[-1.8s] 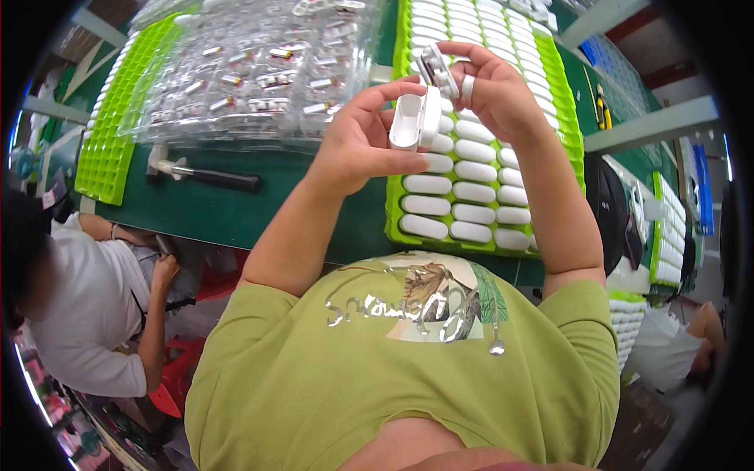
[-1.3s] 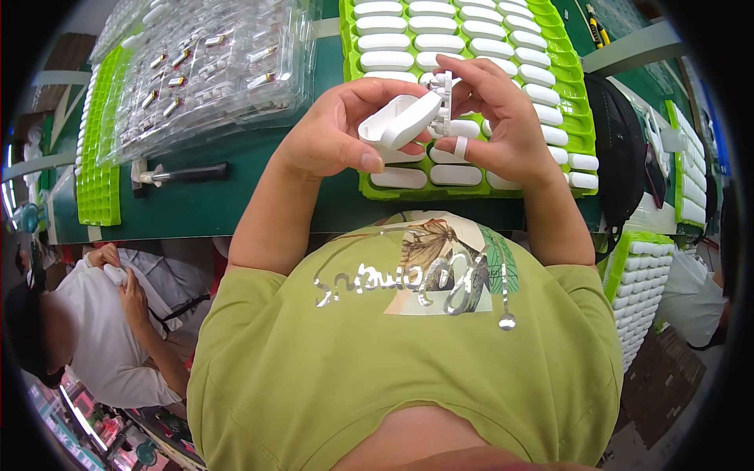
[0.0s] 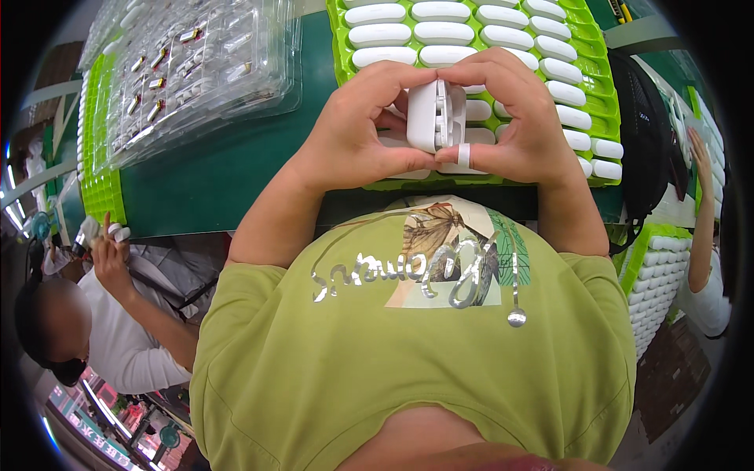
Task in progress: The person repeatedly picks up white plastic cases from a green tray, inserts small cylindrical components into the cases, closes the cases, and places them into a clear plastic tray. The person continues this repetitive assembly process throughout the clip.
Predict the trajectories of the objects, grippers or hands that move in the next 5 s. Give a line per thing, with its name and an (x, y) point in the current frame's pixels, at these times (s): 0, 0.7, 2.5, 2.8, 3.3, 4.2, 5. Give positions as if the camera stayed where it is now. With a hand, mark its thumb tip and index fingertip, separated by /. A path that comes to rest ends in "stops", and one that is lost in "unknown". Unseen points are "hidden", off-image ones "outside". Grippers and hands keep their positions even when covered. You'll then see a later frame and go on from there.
white earbud case shell: (424, 115) (436, 117) hidden hidden outside (466, 110) (459, 103)

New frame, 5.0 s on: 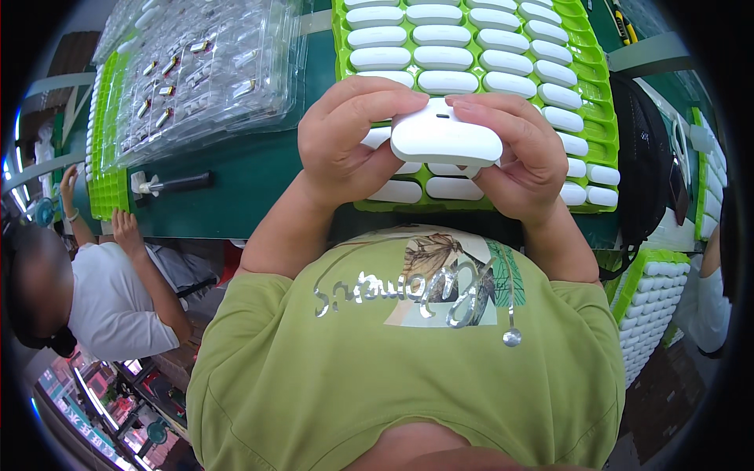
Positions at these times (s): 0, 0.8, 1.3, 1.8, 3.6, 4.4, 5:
white earbud case shell: (444, 134) (431, 96) (302, 127) (178, 232) (139, 215) hidden hidden
white insert with battery: hidden (437, 96) (331, 112) (200, 208) hidden hidden hidden
white earbud case shell: hidden hidden hidden hidden outside outside (200, 204)
left hand: (416, 129)/(422, 99) (420, 117)/(412, 95) (330, 144)/(315, 122) (192, 219)/(196, 211) (201, 208)/(193, 206) (239, 198)/(226, 195) (244, 219)/(196, 155)
right hand: (460, 147)/(457, 107) (456, 130)/(456, 125) (488, 111)/(482, 110) (420, 37)/(416, 46) outside outside (239, 155)/(209, 181)

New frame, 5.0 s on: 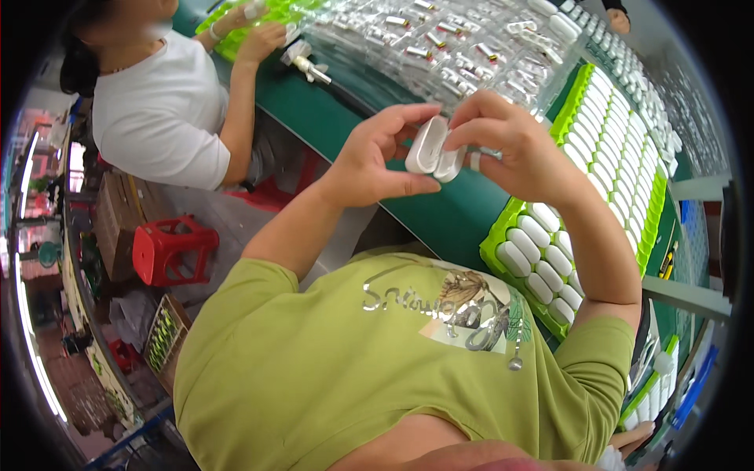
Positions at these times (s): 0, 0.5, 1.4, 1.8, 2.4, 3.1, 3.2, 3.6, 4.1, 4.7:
white earbud case shell: (435, 148) (444, 186) (454, 177) (521, 222) (525, 268) (515, 257) (515, 258) (520, 262) (521, 267) (517, 273)
white insert with battery: hidden hidden (561, 38) (538, 197) (545, 248) (525, 264) (524, 265) (522, 265) (519, 267) (517, 273)
left hand: (432, 189)/(435, 109) (436, 212)/(447, 158) (442, 206)/(450, 144) (493, 239)/(529, 197) (503, 283)/(531, 240) (496, 282)/(526, 234) (497, 285)/(526, 235) (491, 287)/(524, 235) (492, 291)/(523, 241) (489, 298)/(519, 244)
right hand: (479, 154)/(456, 145) (524, 99)/(516, 90) (555, 54)/(550, 45) (536, 230)/(538, 181) (533, 273)/(564, 238) (518, 287)/(542, 246) (519, 288)/(541, 247) (515, 291)/(539, 249) (514, 291)/(535, 249) (507, 293)/(525, 250)

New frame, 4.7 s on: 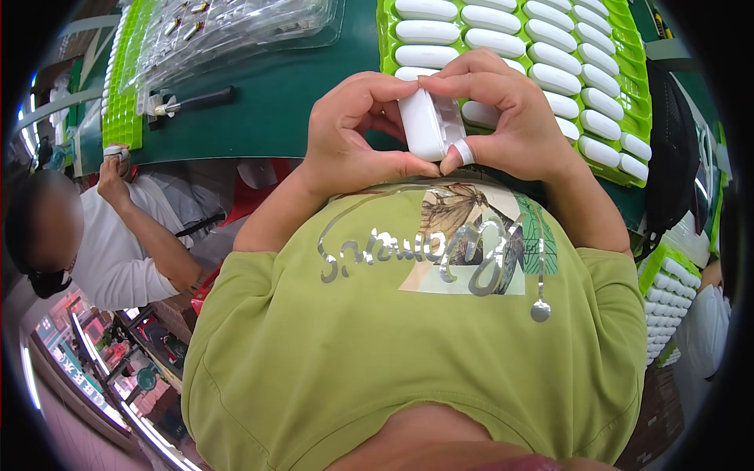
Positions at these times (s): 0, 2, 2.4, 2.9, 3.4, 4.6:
white earbud case shell: (425, 124) hidden outside (484, 41) (481, 78) (444, 194)
white insert with battery: (441, 122) hidden outside (480, 53) hidden hidden

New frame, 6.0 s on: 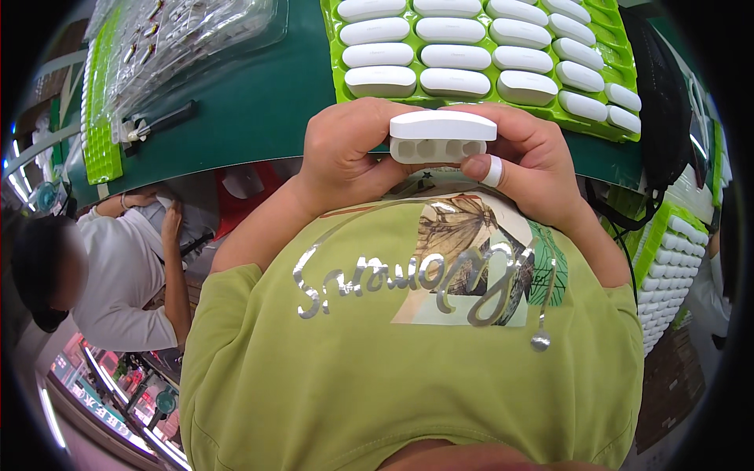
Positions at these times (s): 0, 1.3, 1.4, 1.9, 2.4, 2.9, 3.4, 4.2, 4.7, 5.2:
white earbud case shell: (442, 134) (434, 126) (436, 129) (522, 79) (618, 78) stops
white insert with battery: hidden hidden hidden hidden hidden hidden hidden (300, 26) (336, 23) (340, 36)
left hand: (424, 154)/(426, 125) (435, 151)/(431, 138) (432, 153)/(433, 139) (444, 145)/(445, 129) (419, 103)/(422, 96) outside unknown
right hand: (464, 167)/(444, 116) (477, 118)/(447, 106) (467, 111)/(441, 106) (534, 91)/(529, 58) (627, 84)/(622, 66) (619, 26)/(615, 13) outside (326, 16)/(309, 17) (360, 39)/outside (362, 58)/(346, 6)

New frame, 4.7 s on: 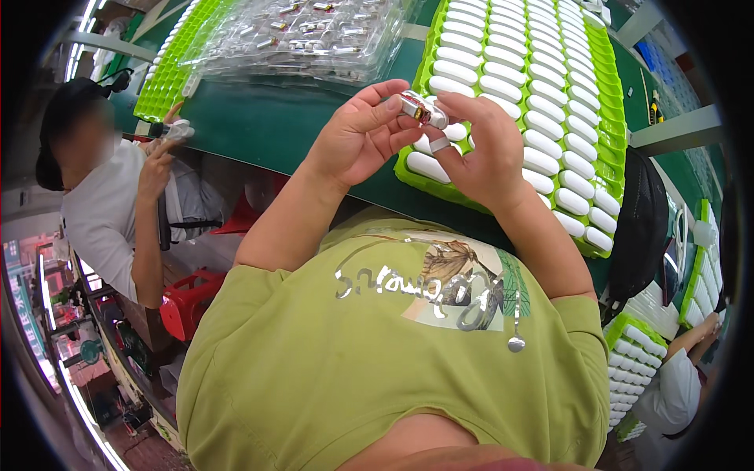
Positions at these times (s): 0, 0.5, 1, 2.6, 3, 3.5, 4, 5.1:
white insert with battery: (423, 111) (422, 121) (440, 120) (501, 116) (507, 117) (506, 123) (466, 144) (471, 151)
white earbud case shell: hidden hidden hidden outside (419, 116) (440, 141) (444, 142) (451, 150)
left hand: (388, 95)/(409, 84) (394, 97)/(423, 89) (423, 106)/(447, 112) outside (424, 90)/(438, 101) (444, 172)/(453, 119) (466, 187)/(463, 111) (448, 191)/(458, 123)
right hand: (433, 130)/(440, 95) (430, 143)/(438, 105) (442, 141)/(459, 89) (492, 147)/(513, 94) (498, 144)/(518, 91) (496, 152)/(515, 92) (467, 178)/(472, 114) (476, 180)/(476, 119)

